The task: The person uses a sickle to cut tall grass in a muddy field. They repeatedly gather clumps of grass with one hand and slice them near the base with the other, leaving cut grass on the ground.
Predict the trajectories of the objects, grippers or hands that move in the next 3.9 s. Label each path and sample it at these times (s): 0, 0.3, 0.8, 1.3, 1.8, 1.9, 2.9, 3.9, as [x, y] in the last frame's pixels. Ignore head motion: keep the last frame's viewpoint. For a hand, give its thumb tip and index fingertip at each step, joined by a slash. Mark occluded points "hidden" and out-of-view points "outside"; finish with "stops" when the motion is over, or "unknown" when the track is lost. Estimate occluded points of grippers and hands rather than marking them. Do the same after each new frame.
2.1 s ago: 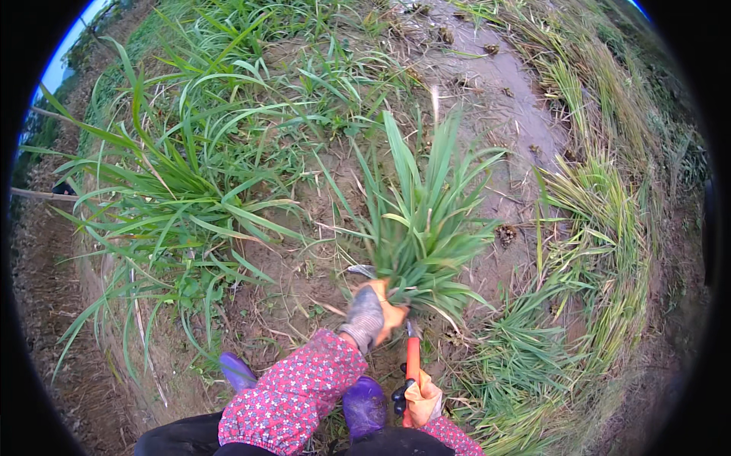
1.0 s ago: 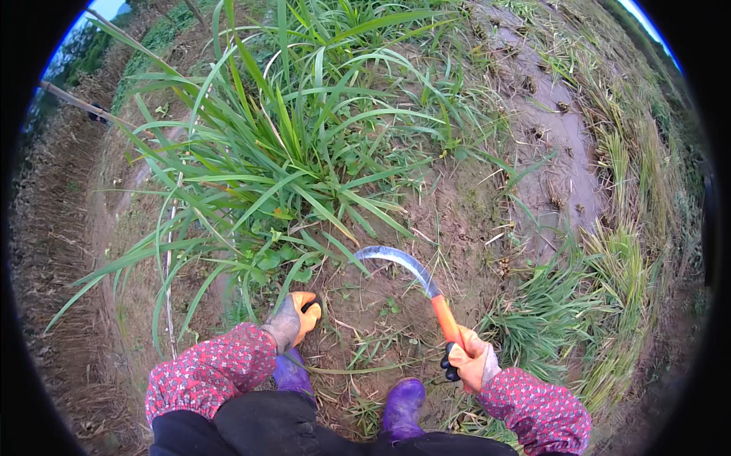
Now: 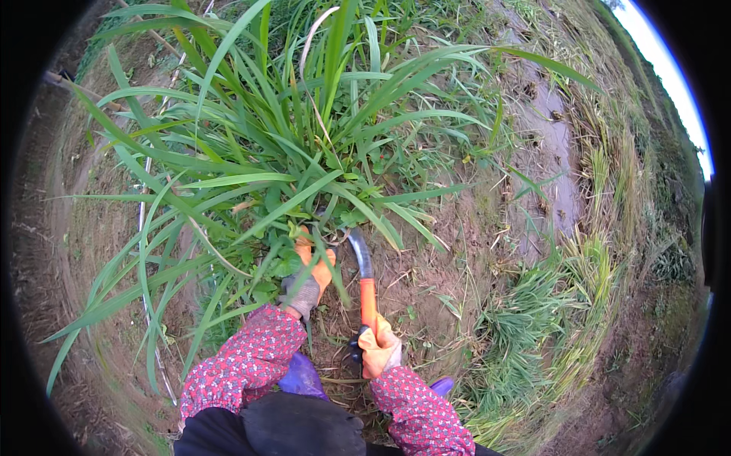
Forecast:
orange-handled sickle: [367, 279] [352, 275] [351, 289] [369, 338] [301, 284] [301, 278] [377, 263] [397, 234]
large bunch of long grass: [299, 154] [286, 161] [280, 170] [279, 184] [276, 179] [280, 178] [314, 136] [298, 139]
left hand: [315, 239]/[312, 231] [319, 227]/[318, 217] [284, 269]/[291, 271] [330, 289]/[322, 281] [269, 256]/[266, 252] [274, 254]/[268, 250] [370, 202]/[364, 193] [323, 202]/[307, 194]
right hand: [362, 330]/[367, 311] [351, 337]/[357, 317] [356, 346]/[363, 326] [363, 386]/[370, 365] [314, 336]/[325, 317] [314, 329]/[324, 312] [368, 315]/[370, 304] [379, 291]/[389, 276]

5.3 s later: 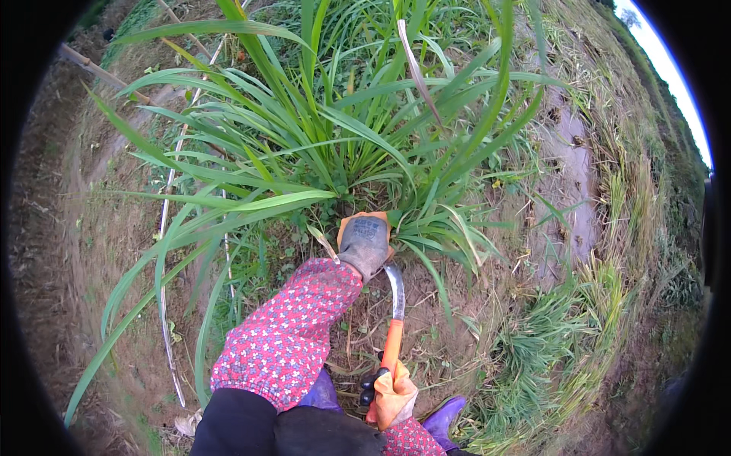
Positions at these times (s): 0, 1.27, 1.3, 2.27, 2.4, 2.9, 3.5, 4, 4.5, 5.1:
orange-handled sickle: [396, 320] [369, 229] [371, 235] [360, 207] [358, 228] [347, 225] [335, 221] [356, 198] [331, 209] [513, 301]
large bunch of long grass: [354, 154] [378, 142] [379, 143] [364, 112] [369, 118] [355, 184] [287, 173] [295, 158] [370, 104] [189, 191]
left hand: [393, 242]/[387, 229] [369, 194]/[358, 188] [368, 196]/[357, 191] [357, 180]/[346, 171] [352, 188]/[346, 178] [359, 276]/[354, 248] [295, 242]/[280, 225] [278, 229]/[262, 214] [335, 183]/[320, 170] [209, 244]/[215, 245]
right hand: [385, 369]/[393, 353] [369, 289]/[366, 279] [369, 295]/[366, 285] [360, 260]/[360, 250] [361, 286]/[362, 273] [377, 252]/[367, 249] [339, 240]/[341, 223] [350, 218]/[348, 215] [329, 234]/[334, 236] [513, 357]/[509, 345]

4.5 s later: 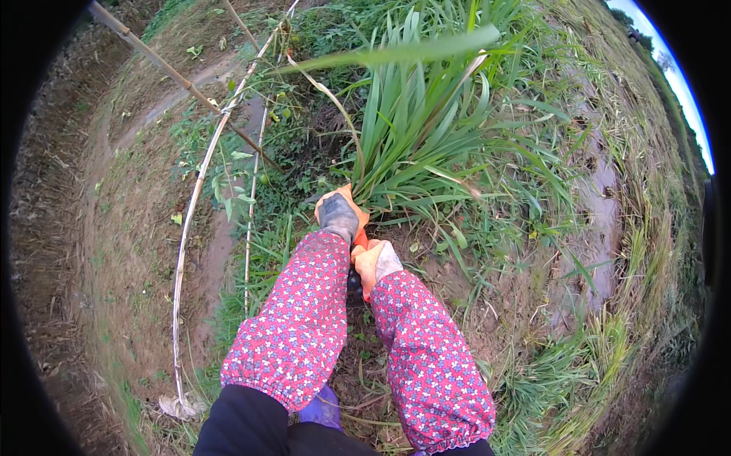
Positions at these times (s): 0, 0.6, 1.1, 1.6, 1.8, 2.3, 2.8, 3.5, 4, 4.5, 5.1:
orange-handled sickle: [360, 235] [523, 349] [503, 397] [598, 349] [564, 312] [548, 318] [495, 325] [498, 352] [518, 299] [521, 285] [524, 287]
large bunch of long grass: [411, 131] [213, 190] [286, 156] [225, 173] [178, 195] [203, 1] [600, 325] [585, 311] [615, 314] [605, 294] [605, 294]
handful of short weeds: hidden hidden hidden hidden hidden hidden hidden hidden hidden [515, 212] [474, 286]
left hand: [367, 209]/[353, 193] [226, 245]/[232, 247] [312, 228]/[323, 214] [254, 238]/[277, 228] [209, 269]/[221, 245] [170, 153]/[215, 109] [554, 346]/[549, 340] [536, 292]/[534, 287] [578, 325]/[575, 305] [517, 242]/[508, 212] [479, 298]/[480, 292]
right hand: [354, 260]/[359, 262] [515, 402]/[512, 390] [490, 439]/[491, 429] [561, 407]/[565, 395] [545, 363]/[546, 354] [538, 359]/[526, 352] [490, 390]/[489, 381] [482, 388]/[483, 380] [504, 374]/[507, 364] [512, 320]/[513, 309] [519, 330]/[518, 322]

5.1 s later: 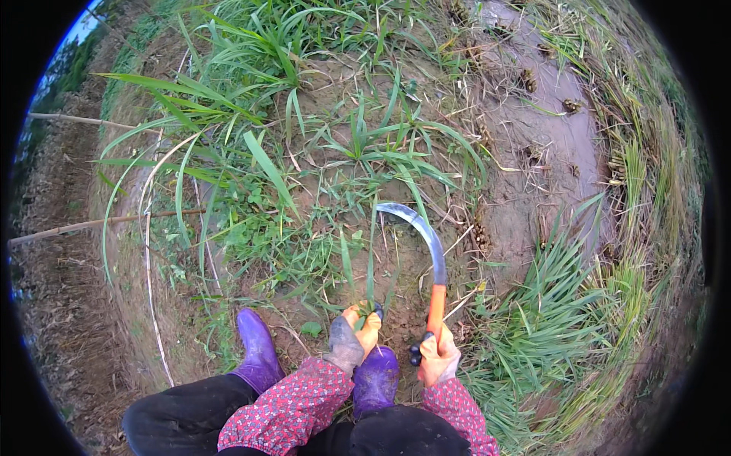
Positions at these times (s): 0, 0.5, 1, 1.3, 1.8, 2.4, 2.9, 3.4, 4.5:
orange-handled sickle: [439, 286] [406, 278] [398, 287] [396, 278] [394, 287] [376, 281] [437, 309] [399, 302] [395, 275]
handful of short weeds: [365, 299] [307, 281] [322, 278] [381, 274] [347, 241] [339, 255] [185, 241] hidden hidden
handful of thin grass and weeds: hidden hidden hidden hidden hidden hidden [315, 275] [331, 282] [337, 252]
left hand: [374, 310]/[374, 304] [338, 301]/[326, 291] [325, 301]/[320, 296] [358, 283]/[364, 257] [310, 253]/[313, 250] [304, 262]/[305, 259] [182, 273]/[183, 265] [307, 281]/[303, 270] [309, 225]/[312, 215]
right hand: [430, 341]/[435, 328] [400, 335]/[409, 315] [401, 336]/[409, 320] [404, 330]/[410, 313] [399, 346]/[406, 318] [391, 346]/[395, 322] [436, 360]/[438, 345] [411, 352]/[417, 326] [399, 334]/[406, 311]

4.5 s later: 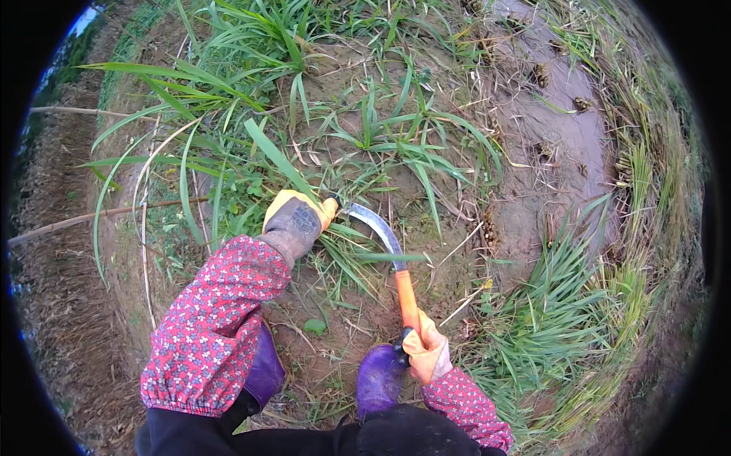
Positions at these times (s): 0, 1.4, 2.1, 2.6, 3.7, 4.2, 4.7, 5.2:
orange-handled sickle: [401, 271] [371, 256] [379, 279] [399, 291] [405, 294] [373, 239] [318, 228] [342, 233]
handful of thin grass and weeds: [340, 245] [323, 239] [275, 299] [156, 277] hidden hidden hidden hidden
handful of leafy weeds: hidden hidden hidden [236, 219] [236, 219] [236, 219] [252, 212] [241, 233]
left hand: [311, 217]/[314, 206] [285, 230]/[285, 231] [227, 300]/[229, 290] [164, 313]/[165, 305] [299, 330]/[309, 310] [261, 213]/[250, 195] [257, 215]/[262, 205] [245, 239]/[243, 226]
right hand: [404, 333]/[411, 309] [393, 318]/[402, 290] [398, 341]/[401, 317] [404, 349]/[407, 329] [437, 354]/[441, 320] [394, 311]/[402, 262] [322, 282]/[335, 248] [331, 289]/[350, 258]

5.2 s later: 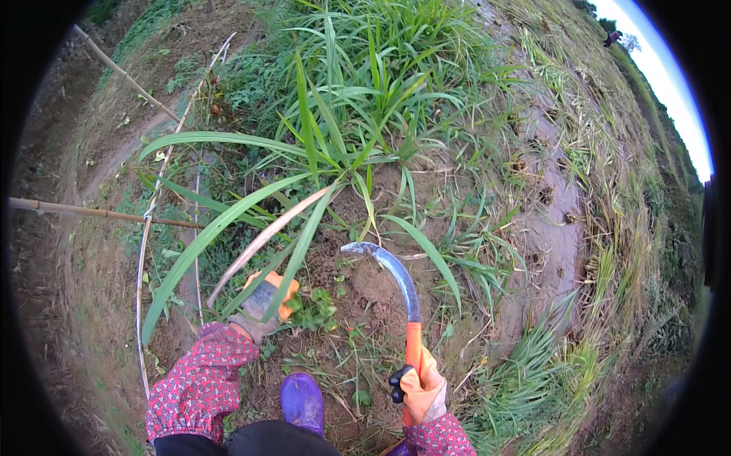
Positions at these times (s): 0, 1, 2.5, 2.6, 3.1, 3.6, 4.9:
orange-handled sickle: [413, 324] [357, 332] [435, 339] [439, 341] [404, 286] [409, 331] [456, 379]
handful of leafy weeds: [308, 308] [325, 319] [354, 327] [315, 287] [285, 267] [329, 274] hidden
left hand: [289, 306]/[288, 291] [314, 325]/[303, 298] [352, 339]/[350, 327] [309, 285]/[315, 282] [358, 298]/[345, 295] [312, 267]/[312, 267] [376, 288]/[385, 272]
right hand: [403, 370]/[415, 344] [366, 371]/[374, 346] [435, 385]/[439, 362] [438, 383]/[443, 362] [398, 322]/[399, 309] [401, 373]/[410, 352] [446, 412]/[450, 395]

